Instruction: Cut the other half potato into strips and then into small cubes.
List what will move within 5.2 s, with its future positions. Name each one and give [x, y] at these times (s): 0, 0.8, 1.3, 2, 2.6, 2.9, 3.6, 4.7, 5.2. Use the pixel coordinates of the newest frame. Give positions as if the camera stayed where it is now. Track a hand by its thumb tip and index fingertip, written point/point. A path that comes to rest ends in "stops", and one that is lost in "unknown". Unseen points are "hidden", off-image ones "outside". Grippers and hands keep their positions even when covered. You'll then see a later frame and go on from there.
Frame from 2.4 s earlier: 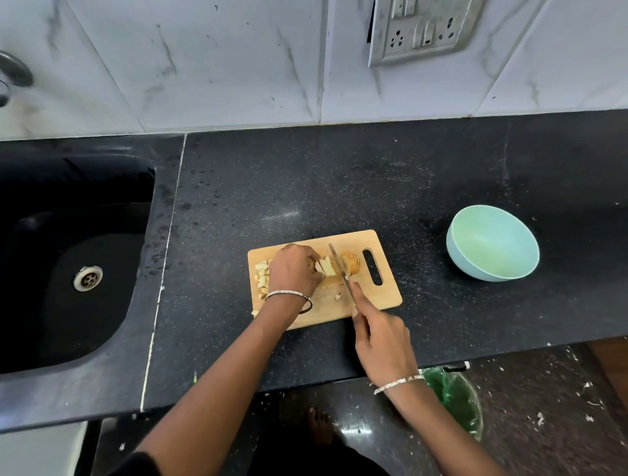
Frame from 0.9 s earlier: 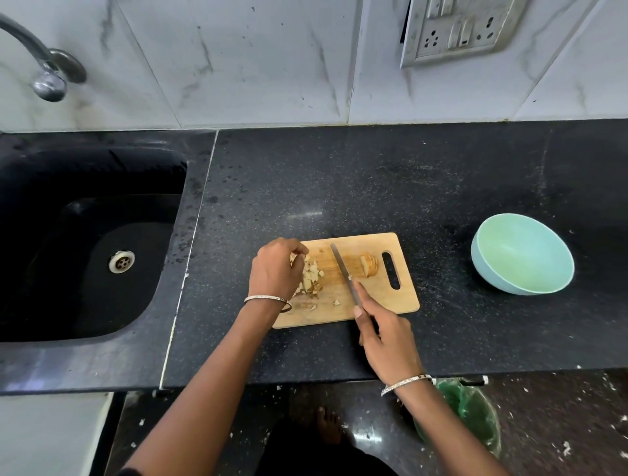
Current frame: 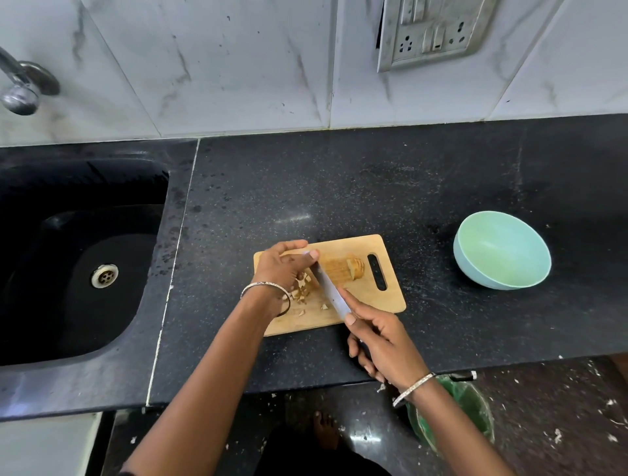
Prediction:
small kitchen knife: [337, 299] [361, 286] [372, 279] [372, 279] [374, 276] [361, 283] [350, 275] [345, 280] [349, 286]
left hand: [317, 252]/[307, 246] [307, 253]/[299, 262] [356, 276]/[349, 252] [362, 277]/[353, 259] [349, 276]/[339, 264] [347, 274]/[338, 257] [344, 272]/[340, 265] [338, 273]/[337, 268] [328, 268]/[327, 263]
right hand: [348, 312]/[340, 281] [371, 303]/[364, 275] [383, 302]/[377, 273] [382, 302]/[378, 274] [383, 299]/[379, 272] [369, 306]/[365, 272] [357, 306]/[355, 267] [354, 307]/[348, 271] [363, 317]/[353, 278]

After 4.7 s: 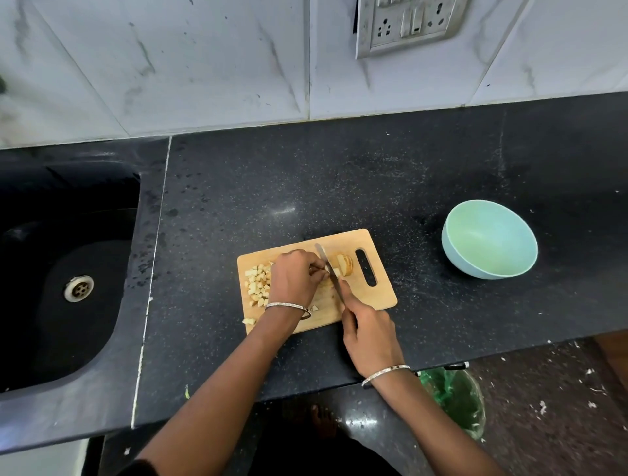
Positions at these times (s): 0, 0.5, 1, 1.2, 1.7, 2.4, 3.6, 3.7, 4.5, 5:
small kitchen knife: [335, 281] [339, 286] [348, 286] [346, 286] [340, 288] [339, 290] [342, 302] [340, 303] [335, 303] [313, 307]
heap of potato cubes: [258, 284] [258, 284] [258, 284] [258, 284] [258, 284] [296, 289] [258, 282] [258, 282] [258, 282] [288, 289]
left hand: [327, 272]/[326, 268] [316, 268]/[315, 263] [331, 275]/[324, 269] [320, 274]/[313, 276] [319, 277]/[311, 275] [299, 269]/[297, 269] [328, 285]/[319, 283] [326, 283]/[319, 283] [307, 283]/[307, 285] [275, 271]/[286, 265]
right hand: [345, 308]/[337, 271] [354, 317]/[342, 278] [358, 311]/[352, 276] [356, 312]/[350, 279] [347, 312]/[343, 283] [351, 314]/[343, 283] [353, 327]/[347, 297] [351, 328]/[346, 298] [347, 329]/[338, 294] [326, 334]/[317, 301]

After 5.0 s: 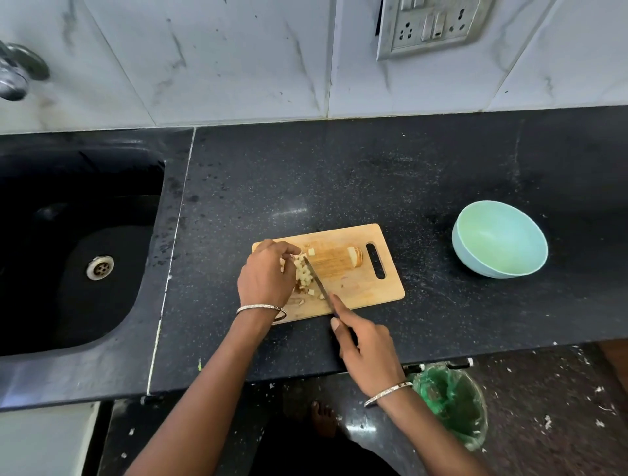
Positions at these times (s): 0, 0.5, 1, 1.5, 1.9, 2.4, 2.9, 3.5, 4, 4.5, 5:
small kitchen knife: [324, 292] [337, 292] [382, 268] [379, 271] [378, 272] [375, 273] [372, 272] [367, 272] [358, 270] stops
heap of potato cubes: [300, 274] [298, 280] [287, 274] [276, 269] stops
left hand: [289, 257]/[299, 252] [308, 263]/[310, 260] [319, 243]/[321, 237] [360, 259]/[354, 246] [359, 260]/[352, 248] [358, 263]/[349, 250] [345, 267]/[341, 250] [346, 262]/[340, 239] [348, 260]/[343, 246] stops
right hand: [335, 318]/[328, 287] [353, 314]/[342, 290] [392, 292]/[385, 271] [387, 295]/[382, 273] [385, 297]/[381, 275] [383, 299]/[377, 277] [380, 296]/[375, 274] [373, 296]/[367, 273] [362, 297]/[364, 259] [359, 296]/[361, 258] [360, 298]/[358, 263]

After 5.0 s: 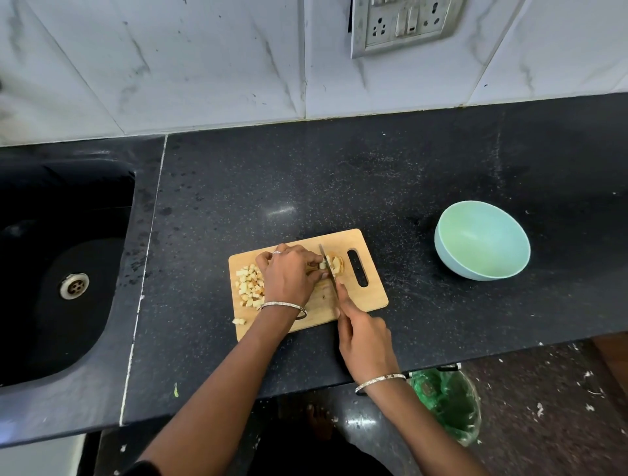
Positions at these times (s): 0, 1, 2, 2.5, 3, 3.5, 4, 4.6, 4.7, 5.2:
small kitchen knife: [335, 282] [332, 281] [342, 304] [349, 289] [348, 296] [350, 293] [350, 296] [348, 297] [345, 297] [352, 301]
sliced potato half: [323, 265] [319, 266] [324, 262] [324, 263] [323, 266] [323, 267] [320, 270] [336, 265] stops
left hand: [326, 267]/[322, 256] [320, 265]/[317, 259] [318, 265]/[316, 253] [316, 265]/[317, 255] [325, 265]/[322, 261] [331, 269]/[325, 259] [319, 270]/[314, 259] [299, 270]/[299, 268] [294, 267]/[298, 267] [329, 283]/[327, 283]
right hand: [341, 310]/[338, 273] [340, 310]/[337, 270] [353, 336]/[348, 293] [358, 312]/[349, 277] [358, 320]/[351, 286] [361, 319]/[353, 283] [360, 323]/[354, 286] [359, 325]/[353, 290] [356, 326]/[349, 290] [363, 327]/[359, 295]

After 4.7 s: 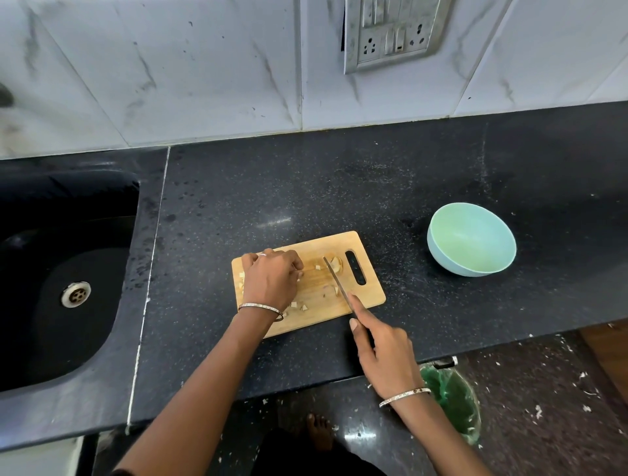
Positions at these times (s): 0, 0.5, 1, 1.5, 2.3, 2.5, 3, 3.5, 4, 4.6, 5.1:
small kitchen knife: [344, 293] [352, 297] [341, 302] [338, 299] [349, 291] [345, 289] [341, 293] [366, 290] [356, 293] [355, 292] [347, 291]
left hand: [295, 267]/[299, 268] [329, 282]/[327, 282] [321, 281]/[320, 282] [315, 285]/[309, 292] [325, 270]/[328, 269] [326, 276]/[326, 269] [311, 259]/[319, 259] [334, 269]/[331, 266] [323, 275]/[322, 277] [320, 267]/[320, 269] [322, 269]/[322, 267]
right hand: [356, 321]/[348, 286] [362, 322]/[358, 290] [355, 327]/[346, 296] [351, 326]/[340, 292] [363, 313]/[355, 288] [359, 312]/[350, 287] [360, 317]/[350, 295] [378, 316]/[372, 296] [368, 319]/[362, 297] [366, 314]/[357, 295] [360, 313]/[352, 292]

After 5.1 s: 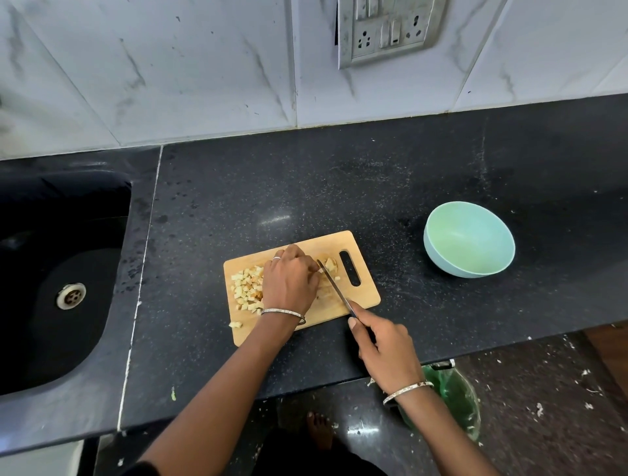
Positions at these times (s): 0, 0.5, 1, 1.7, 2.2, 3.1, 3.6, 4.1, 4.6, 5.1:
small kitchen knife: [341, 294] [336, 292] [335, 293] [353, 285] [355, 285] [348, 284] [343, 284] [335, 287] [331, 285] [337, 282]
sliced potato half: [330, 266] [330, 266] [330, 266] [324, 265] [325, 265] [321, 265] [319, 268] [317, 268] [318, 268] [307, 267]
left hand: [315, 271]/[315, 269] [311, 271]/[314, 275] [298, 274]/[297, 265] [323, 267]/[322, 254] [334, 269]/[330, 258] [329, 270]/[326, 260] [323, 270]/[318, 257] [320, 267]/[319, 262] [318, 265]/[319, 260] [300, 265]/[301, 262]
right hand: [353, 317]/[345, 295] [346, 313]/[337, 290] [346, 319]/[338, 290] [361, 310]/[355, 288] [361, 311]/[355, 290] [357, 307]/[350, 288] [352, 307]/[345, 286] [343, 311]/[336, 288] [341, 307]/[333, 285] [348, 312]/[340, 285]

